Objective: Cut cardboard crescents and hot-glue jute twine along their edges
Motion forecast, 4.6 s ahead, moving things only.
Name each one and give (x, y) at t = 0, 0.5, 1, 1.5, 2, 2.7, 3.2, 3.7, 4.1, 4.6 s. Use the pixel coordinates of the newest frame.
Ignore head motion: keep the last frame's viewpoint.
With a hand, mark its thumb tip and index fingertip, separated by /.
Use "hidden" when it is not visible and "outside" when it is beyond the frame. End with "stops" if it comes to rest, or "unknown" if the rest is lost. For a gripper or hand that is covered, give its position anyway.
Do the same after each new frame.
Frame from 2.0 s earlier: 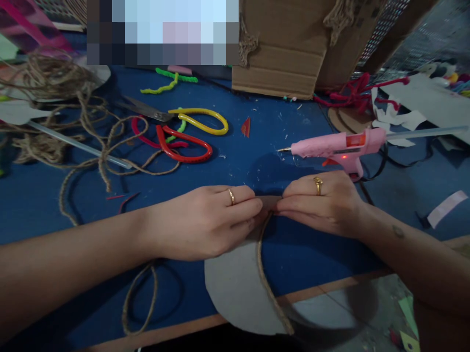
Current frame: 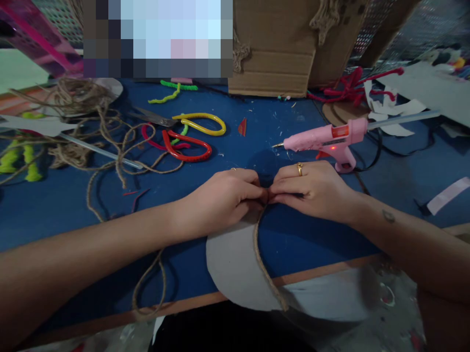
left hand: (253, 200)/(264, 210) (254, 200)/(265, 209) (262, 198)/(260, 207) (264, 206)/(265, 203) (262, 210)/(262, 206) (260, 209)/(259, 211) (263, 209)/(260, 211) (264, 205)/(263, 210) stops

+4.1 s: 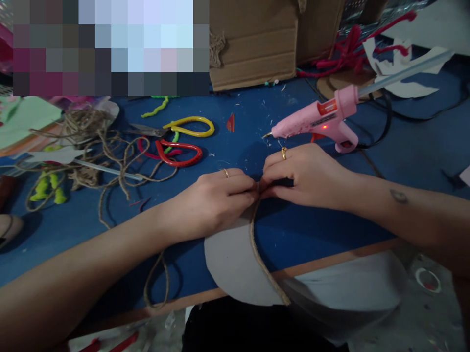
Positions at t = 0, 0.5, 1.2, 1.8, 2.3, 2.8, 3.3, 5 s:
jute twine: (255, 210) (255, 210) (256, 210) (256, 211) (256, 211) (256, 211) (255, 212) (196, 221)
left hand: (255, 202)/(254, 207) (254, 200)/(257, 207) (255, 203)/(255, 206) (246, 194)/(257, 205) (249, 195)/(256, 207) (248, 196)/(256, 208) (251, 201)/(256, 208) unknown
right hand: (264, 188)/(261, 192) (266, 189)/(264, 193) (270, 188)/(264, 194) (266, 191)/(263, 192) (267, 190)/(264, 191) (267, 190)/(264, 191) (267, 190)/(263, 191) (268, 178)/(268, 178)

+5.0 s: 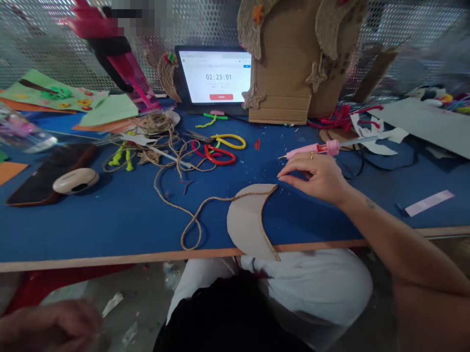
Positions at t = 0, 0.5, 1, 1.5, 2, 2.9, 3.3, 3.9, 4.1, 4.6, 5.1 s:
cardboard crescent: (245, 221) (245, 221) (245, 221) (253, 218) (256, 217) (260, 214) stops
pink hot glue gun: (314, 152) (314, 152) (314, 152) (316, 153) (319, 151) (299, 165) (288, 174) (283, 172) (283, 169) (274, 165) (266, 161)
right hand: (282, 177)/(282, 179) (283, 177)/(284, 179) (310, 200)/(310, 201) (323, 174)/(335, 160) (321, 169)/(323, 172) unknown

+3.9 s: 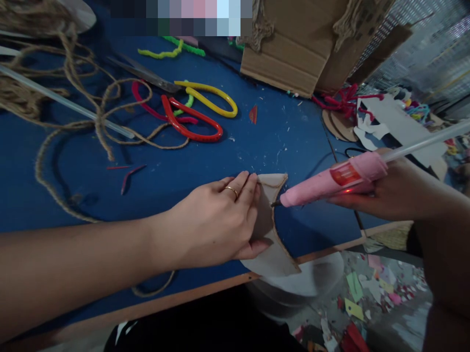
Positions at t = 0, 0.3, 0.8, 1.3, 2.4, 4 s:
pink hot glue gun: (336, 181) (341, 176) (334, 168) (326, 160) hidden (332, 151)

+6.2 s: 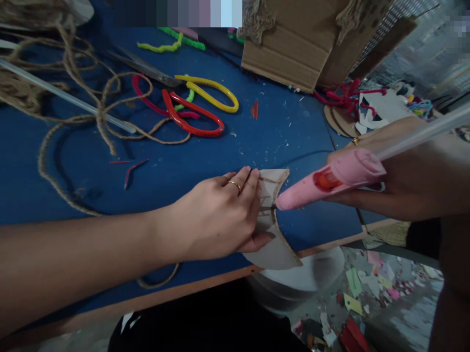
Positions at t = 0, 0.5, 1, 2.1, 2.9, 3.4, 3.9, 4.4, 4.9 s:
cardboard crescent: (264, 220) (264, 221) (264, 220) (263, 219) (255, 236) (258, 246) (254, 239) stops
jute twine: (269, 181) (269, 181) (269, 181) (269, 181) (266, 200) (266, 216) stops
pink hot glue gun: hidden hidden (399, 153) (335, 128) stops
left hand: (270, 229)/(263, 186) (268, 230)/(263, 185) (270, 232)/(263, 183) (268, 230)/(263, 185) (243, 210)/(244, 216) (256, 227)/(253, 234) (262, 240)/(262, 235) (261, 248)/(265, 240) (269, 249)/(278, 223)

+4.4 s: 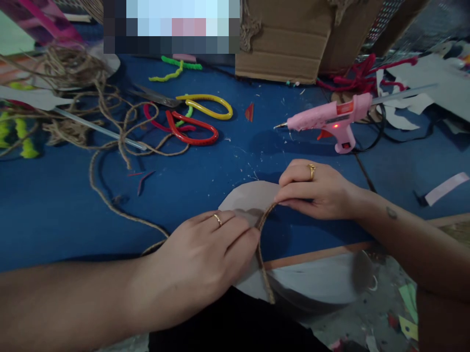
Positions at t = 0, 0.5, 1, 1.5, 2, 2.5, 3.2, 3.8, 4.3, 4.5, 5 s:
left hand: (249, 249)/(257, 241) (258, 250)/(269, 223) (255, 249)/(265, 229) (251, 248)/(265, 229) (244, 247)/(254, 241) stops
right hand: (284, 200)/(279, 204) (285, 198)/(269, 206) (288, 200)/(269, 212) (278, 209)/(269, 212) (277, 211)/(270, 215) (268, 217)/(266, 221) (270, 221)/(268, 226) (286, 200)/(285, 198) (283, 201)/(283, 200) (280, 204)/(276, 204) (272, 217)/(267, 218)

